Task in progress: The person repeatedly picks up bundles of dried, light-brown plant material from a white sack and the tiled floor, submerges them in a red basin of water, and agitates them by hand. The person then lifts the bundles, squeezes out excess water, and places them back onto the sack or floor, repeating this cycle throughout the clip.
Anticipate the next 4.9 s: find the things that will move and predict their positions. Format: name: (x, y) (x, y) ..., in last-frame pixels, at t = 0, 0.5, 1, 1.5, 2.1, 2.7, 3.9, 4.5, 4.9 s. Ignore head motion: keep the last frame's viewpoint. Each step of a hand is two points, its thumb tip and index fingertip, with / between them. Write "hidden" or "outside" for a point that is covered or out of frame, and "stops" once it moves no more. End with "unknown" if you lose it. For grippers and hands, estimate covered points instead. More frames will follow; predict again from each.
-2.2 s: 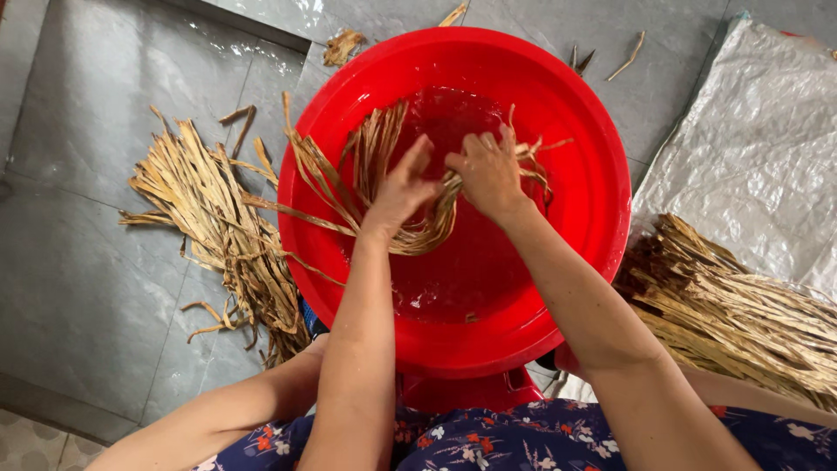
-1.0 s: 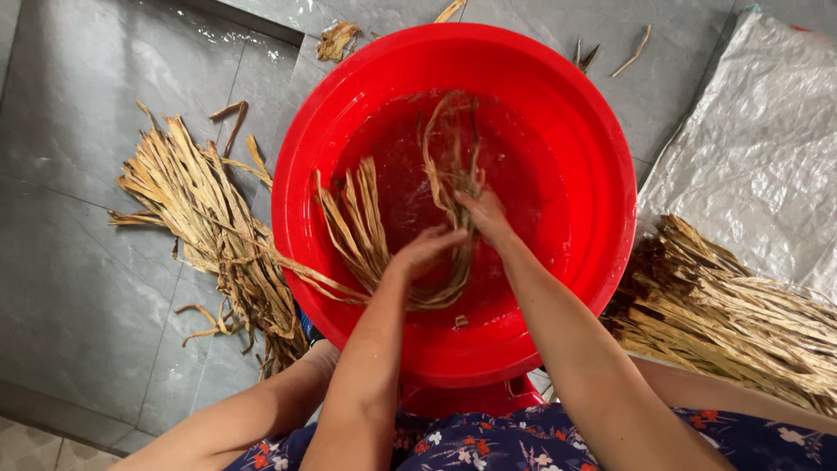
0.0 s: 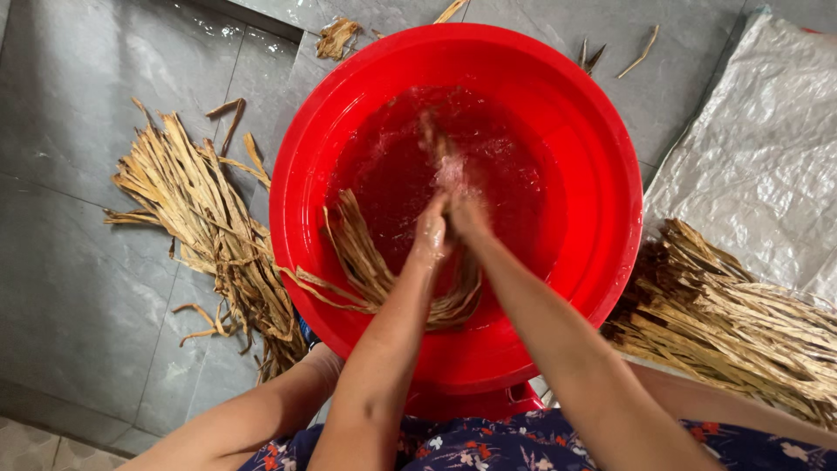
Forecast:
bundle of dried light-brown plant stalks: (451, 268) (425, 271) (428, 278) (460, 295) (445, 258) (414, 244) (470, 253) (469, 276) (466, 264)
left hand: (446, 196)/(450, 186) (403, 176)/(426, 169) (430, 184)/(448, 180) (467, 238)/(450, 222) (465, 241)/(452, 229) (412, 204)/(421, 193) (459, 272)/(459, 259) (462, 302)/(446, 305) (457, 288)/(439, 261)
right hand: (451, 192)/(445, 184) (415, 212)/(419, 181) (416, 207)/(413, 180) (535, 195)/(526, 202) (476, 193)/(476, 198) (417, 213)/(439, 185) (494, 204)/(493, 207) (443, 200)/(450, 192) (451, 231)/(443, 246)

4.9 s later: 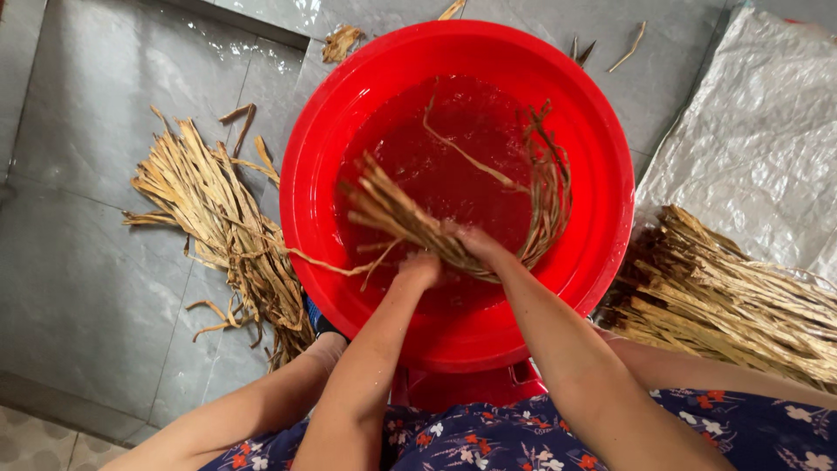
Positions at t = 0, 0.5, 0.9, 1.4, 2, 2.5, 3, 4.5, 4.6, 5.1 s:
bundle of dried light-brown plant stalks: (464, 255) (451, 252) (457, 251) (456, 257) (453, 257) (460, 258) (466, 238) (465, 212) (470, 209) (475, 204)
left hand: (456, 278)/(438, 253) (389, 199)/(412, 197) (417, 196)/(426, 197) (418, 198)/(415, 201) (401, 182)/(412, 178) (445, 208)/(436, 202) (362, 155)/(375, 147) (446, 186)/(423, 185) (433, 175)/(419, 129) (434, 182)/(446, 191)
right hand: (448, 222)/(441, 238) (397, 193)/(403, 203) (441, 180)/(458, 164) (448, 192)/(452, 188) (410, 183)/(416, 170) (424, 201)/(432, 199) (454, 186)/(452, 188) (462, 161)/(460, 156) (468, 155)/(466, 149) (472, 153)/(467, 141)

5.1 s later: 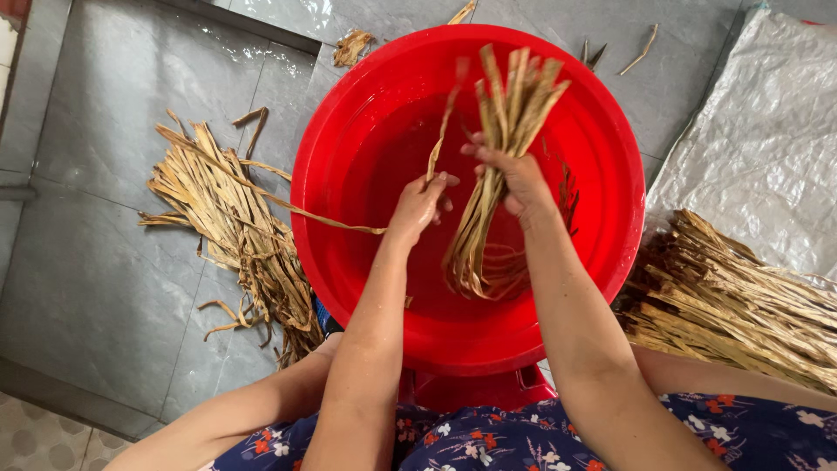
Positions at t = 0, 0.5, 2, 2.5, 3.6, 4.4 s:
bundle of dried light-brown plant stalks: (484, 203) (516, 195) (477, 242) (466, 244) (410, 242) (299, 142)
left hand: (444, 181)/(455, 190) (450, 199)/(446, 199) (415, 201)/(399, 227) (382, 176)/(387, 173) (386, 145)/(382, 148) (176, 48)/(207, 77)
right hand: (481, 152)/(477, 141) (520, 147)/(523, 144) (464, 208)/(464, 211) (439, 204)/(441, 204) (526, 155)/(518, 166) (432, 217)/(424, 207)

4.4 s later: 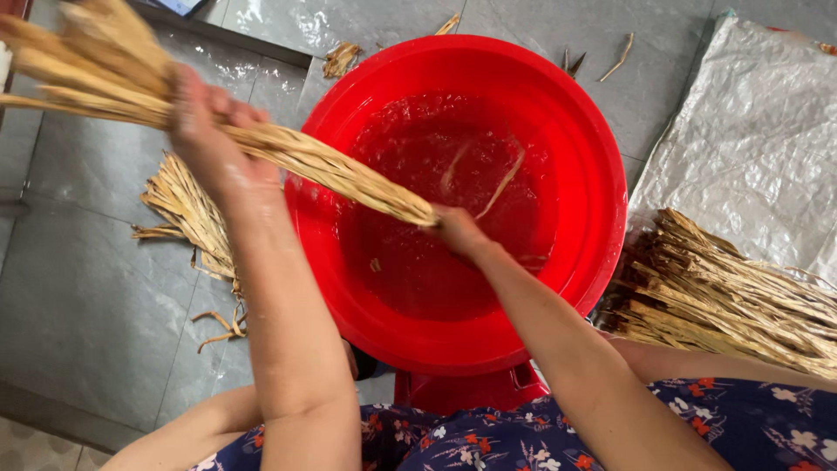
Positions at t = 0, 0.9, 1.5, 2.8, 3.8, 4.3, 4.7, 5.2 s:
bundle of dried light-brown plant stalks: (294, 154) (432, 215) (437, 217) (422, 253) outside (535, 127) (551, 74) outside
left hand: (180, 68)/(208, 94) (386, 192)/(393, 194) (412, 182)/(412, 182) (384, 186)/(373, 180) (642, 351)/(611, 98) (479, 188)/(466, 155) (422, 175)/(404, 161) (407, 182)/(391, 137)
right hand: (424, 225)/(417, 215) (458, 225)/(465, 189) (458, 204)/(462, 179) (457, 200)/(456, 198) (573, 215)/(612, 162) unknown

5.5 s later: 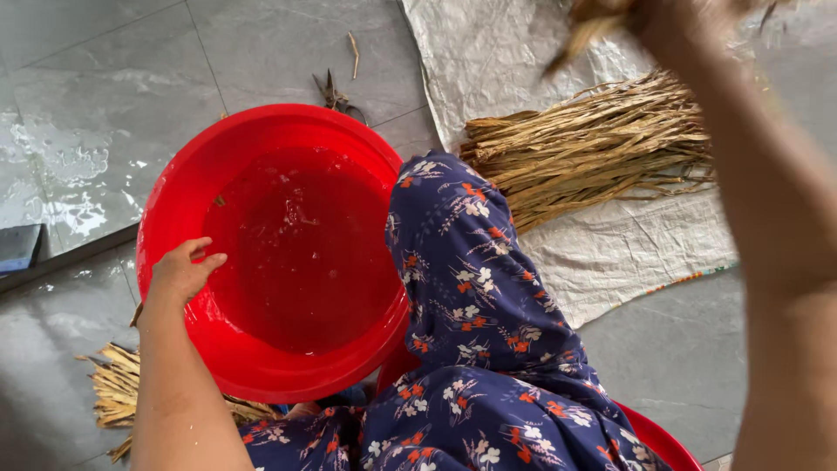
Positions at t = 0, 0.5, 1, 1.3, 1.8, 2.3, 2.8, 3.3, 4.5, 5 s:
bundle of dried light-brown plant stalks: (608, 20) (610, 130) hidden hidden hidden hidden hidden hidden hidden hidden
bundle of dried light-brown plant stalks: hidden hidden (193, 386) (193, 386) (175, 397) (166, 413) (108, 416) (162, 306) (212, 98) (300, 190)
left hand: (223, 257)/(205, 238) (184, 268)/(169, 254) (109, 393)/(98, 392) (182, 406)/(179, 412) (217, 381)/(177, 412) (179, 411)/(168, 422) (115, 407)/(118, 403) (194, 335)/(164, 329) (233, 397)/(203, 415) (191, 265)/(199, 260)
right hand: (578, 84)/(582, 80) (545, 158)/(541, 122) (316, 100)/(293, 73) (254, 241)/(241, 232) (289, 294)/(284, 291) (280, 290)/(275, 289) (249, 310)/(245, 307) (137, 336)/(154, 330) outside/(182, 19) (297, 226)/(293, 207)

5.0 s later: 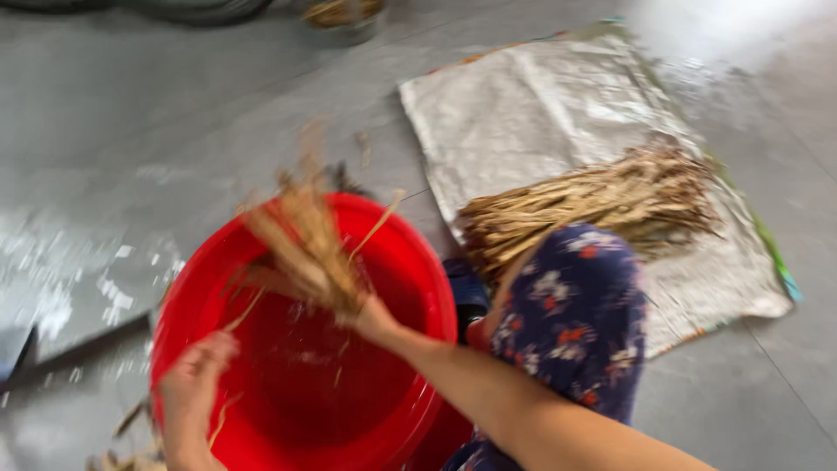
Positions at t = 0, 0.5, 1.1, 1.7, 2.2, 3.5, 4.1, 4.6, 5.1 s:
bundle of dried light-brown plant stalks: (333, 281) (292, 287) (327, 316) (312, 320) (354, 316) (338, 315) (316, 322) (312, 322) (360, 316)
left hand: (220, 356)/(225, 351) (322, 278)/(319, 280) (377, 292)/(369, 301) (284, 285)/(297, 288) (361, 309)/(358, 318) (312, 301)/(318, 305) (277, 308)/(304, 289) (304, 325)/(296, 302) (320, 300)/(328, 315)
right hand: (331, 317)/(328, 298) (320, 340)/(317, 336) (377, 322)/(383, 329) (329, 346)/(337, 343) (343, 288)/(358, 282) (330, 297)/(330, 295) (300, 314)/(307, 300) (301, 306)/(304, 288) (361, 277)/(373, 280)

